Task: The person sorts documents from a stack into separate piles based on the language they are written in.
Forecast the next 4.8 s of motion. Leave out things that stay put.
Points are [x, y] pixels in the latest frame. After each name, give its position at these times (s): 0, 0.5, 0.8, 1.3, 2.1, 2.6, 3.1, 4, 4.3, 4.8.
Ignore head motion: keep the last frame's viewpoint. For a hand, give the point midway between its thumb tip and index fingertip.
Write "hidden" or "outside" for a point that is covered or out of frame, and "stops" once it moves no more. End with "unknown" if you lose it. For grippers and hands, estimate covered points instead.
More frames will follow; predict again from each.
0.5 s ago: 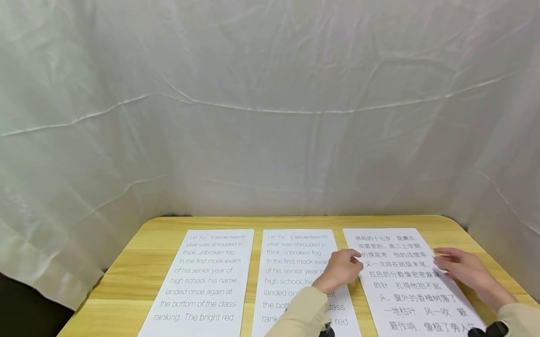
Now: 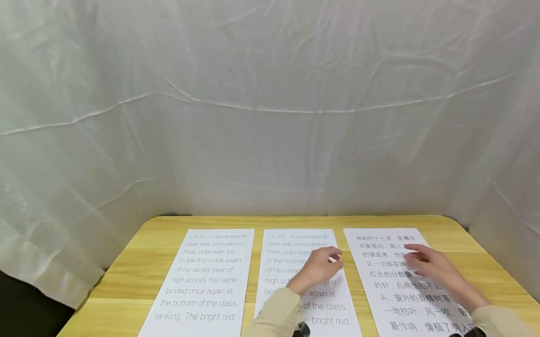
white sheet with English text: [303, 282] [303, 282] [303, 282] [303, 282] [303, 282] [303, 281] [303, 281] [303, 279] [303, 276] [310, 269]
left hand: [344, 258] [306, 249] [289, 247] [265, 248] [264, 260] [267, 263] [269, 267] [269, 255] [266, 255] [268, 248]
right hand: [406, 251] [373, 251] [364, 250] [348, 254] [344, 259] [342, 261] [342, 262] [342, 259] [345, 259] [351, 255]

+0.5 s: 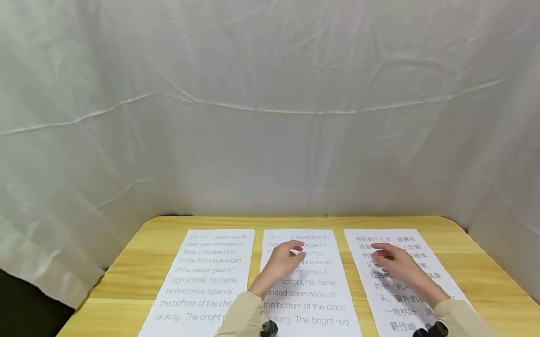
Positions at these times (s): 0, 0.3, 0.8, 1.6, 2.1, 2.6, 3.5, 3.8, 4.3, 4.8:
white sheet with English text: [303, 283] [303, 283] [303, 283] [303, 283] [304, 281] [303, 281] [303, 279] [304, 277] [310, 269] [308, 269]
left hand: [306, 249] [289, 247] [265, 249] [265, 260] [267, 263] [269, 268] [269, 256] [267, 255] [269, 249] [267, 249]
right hand: [373, 251] [364, 250] [348, 254] [345, 260] [342, 262] [342, 262] [342, 260] [345, 260] [352, 256] [350, 253]

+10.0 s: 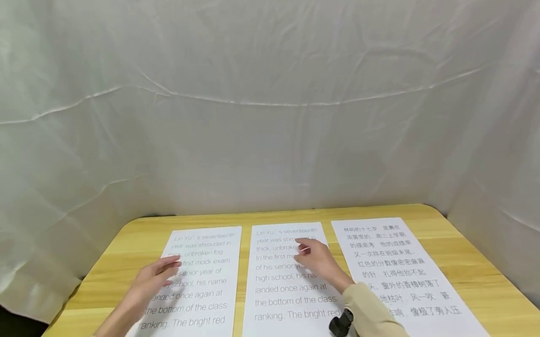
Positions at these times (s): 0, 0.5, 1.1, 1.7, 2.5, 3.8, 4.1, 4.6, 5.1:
white sheet with English text: [290, 277] [290, 277] [290, 277] [290, 277] [292, 276] [294, 273] [294, 269] stops
left hand: [180, 262] [228, 260] [256, 250] [255, 255] [256, 260] [255, 254] [253, 252] stops
right hand: [297, 250] [314, 246] [330, 248] [332, 250] [330, 257] [336, 250] [337, 249] stops

